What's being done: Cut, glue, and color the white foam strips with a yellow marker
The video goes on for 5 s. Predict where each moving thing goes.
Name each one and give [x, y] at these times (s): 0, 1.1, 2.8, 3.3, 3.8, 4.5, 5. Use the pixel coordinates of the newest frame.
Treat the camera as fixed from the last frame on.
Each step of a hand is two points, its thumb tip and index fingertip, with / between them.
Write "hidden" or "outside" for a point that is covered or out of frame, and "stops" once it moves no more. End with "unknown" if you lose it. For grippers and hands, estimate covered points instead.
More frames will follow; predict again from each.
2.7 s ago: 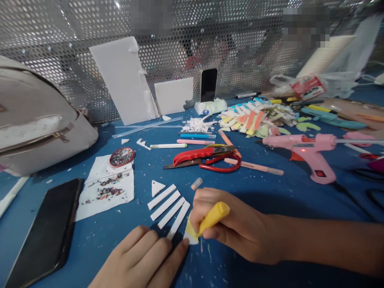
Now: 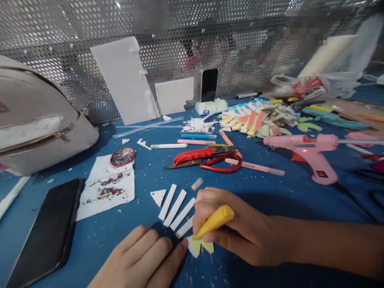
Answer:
yellow marker: [214, 222] [214, 226] [209, 216] [212, 213] [215, 211] [227, 188] [241, 206]
white foam fishbone cutout with yellow tail: [181, 216] [182, 219] [186, 219] hidden hidden [180, 245] [164, 238]
right hand: [208, 240]/[200, 241] [211, 243]/[204, 246] [204, 226]/[225, 237] [206, 223]/[209, 232] [208, 224]/[201, 229] [219, 189]/[209, 204] [217, 198]/[216, 207]

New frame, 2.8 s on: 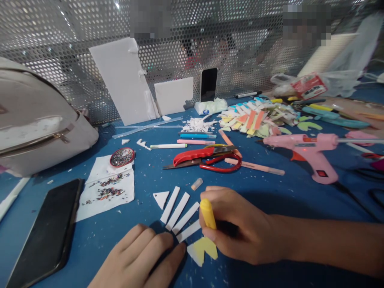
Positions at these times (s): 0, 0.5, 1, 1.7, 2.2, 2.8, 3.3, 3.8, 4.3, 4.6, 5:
yellow marker: [208, 216] [211, 213] [214, 211] [226, 188] [241, 207] [231, 216] [217, 215] [215, 219] [214, 217] [211, 215] [210, 213]
white foam fishbone cutout with yellow tail: [185, 219] hidden hidden [176, 242] [161, 233] [160, 230] [162, 232] [160, 230] stops
right hand: [203, 227]/[224, 238] [205, 224]/[208, 232] [207, 225]/[200, 230] [219, 189]/[209, 205] [216, 198]/[215, 207] [208, 212]/[200, 212] [190, 213]/[205, 220] [189, 219]/[206, 223] [186, 223]/[202, 226] [185, 224]/[199, 225] [185, 220]/[202, 226]

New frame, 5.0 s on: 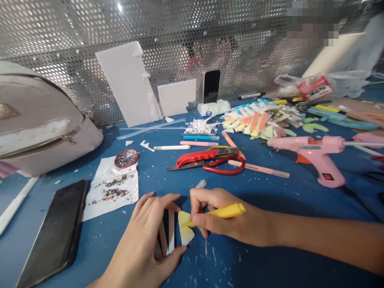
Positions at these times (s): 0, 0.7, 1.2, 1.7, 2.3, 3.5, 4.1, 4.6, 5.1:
right hand: [190, 222]/[206, 228] [190, 219]/[208, 227] [190, 218]/[207, 226] [191, 215]/[210, 225] [191, 213]/[209, 224] [191, 208]/[209, 221] [192, 206]/[212, 221] [189, 225]/[202, 227] [191, 237]/[199, 231]

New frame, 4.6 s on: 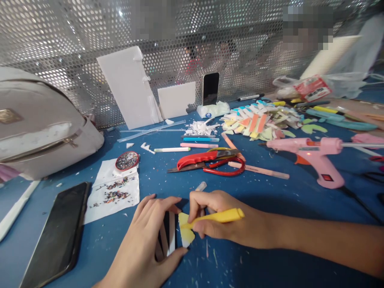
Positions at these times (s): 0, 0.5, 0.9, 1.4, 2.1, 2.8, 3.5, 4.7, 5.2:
yellow marker: [214, 219] [214, 222] [214, 223] [215, 222] [216, 219] [218, 218] [217, 219] [220, 217] [222, 233]
left hand: [176, 236]/[181, 203] [177, 234]/[181, 203] [177, 234]/[181, 201] [176, 235]/[181, 202] [176, 234]/[181, 200] [175, 234]/[180, 199] [176, 234]/[180, 200] [178, 238]/[180, 199] [185, 246]/[181, 198]
right hand: [190, 227]/[202, 229] [192, 239]/[200, 233] [192, 242]/[201, 235] [191, 235]/[202, 234] [190, 222]/[204, 228] [191, 214]/[209, 225] [191, 214]/[205, 222] [194, 216]/[206, 224] [194, 229]/[209, 236]

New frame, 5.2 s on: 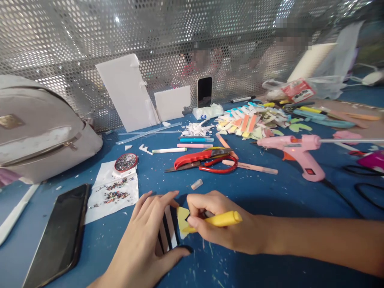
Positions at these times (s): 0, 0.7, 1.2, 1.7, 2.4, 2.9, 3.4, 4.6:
yellow marker: [215, 222] [216, 217] [213, 217] [215, 222] [215, 226] [217, 233] [218, 238] [220, 236]
left hand: [182, 240]/[178, 194] [168, 235]/[171, 191] [173, 235]/[175, 199] [174, 236]/[178, 203] [176, 235]/[178, 205] stops
right hand: [190, 221]/[203, 226] [189, 219]/[193, 219] [190, 212]/[208, 221] [192, 217]/[210, 225] [193, 221]/[207, 227] [195, 231]/[208, 234] [196, 240]/[203, 241] [196, 237]/[207, 238]

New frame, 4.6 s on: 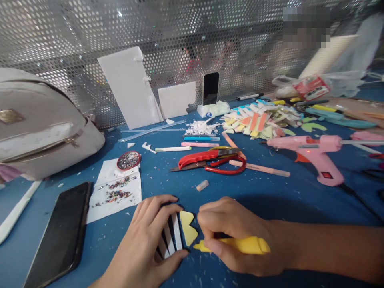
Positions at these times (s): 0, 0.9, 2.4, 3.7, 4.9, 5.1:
yellow marker: [232, 246] [233, 247] [221, 202] [227, 224] [241, 247] [229, 204]
white foam fishbone cutout with yellow tail: [169, 234] [169, 234] [182, 239] stops
left hand: [181, 240]/[184, 211] [181, 240]/[184, 211] [194, 279]/[193, 237] [187, 266]/[189, 237] stops
right hand: [205, 246]/[217, 247] [207, 248]/[220, 248] [199, 197]/[211, 205] [207, 219]/[223, 223] [226, 260]/[228, 258] [210, 206]/[201, 203]

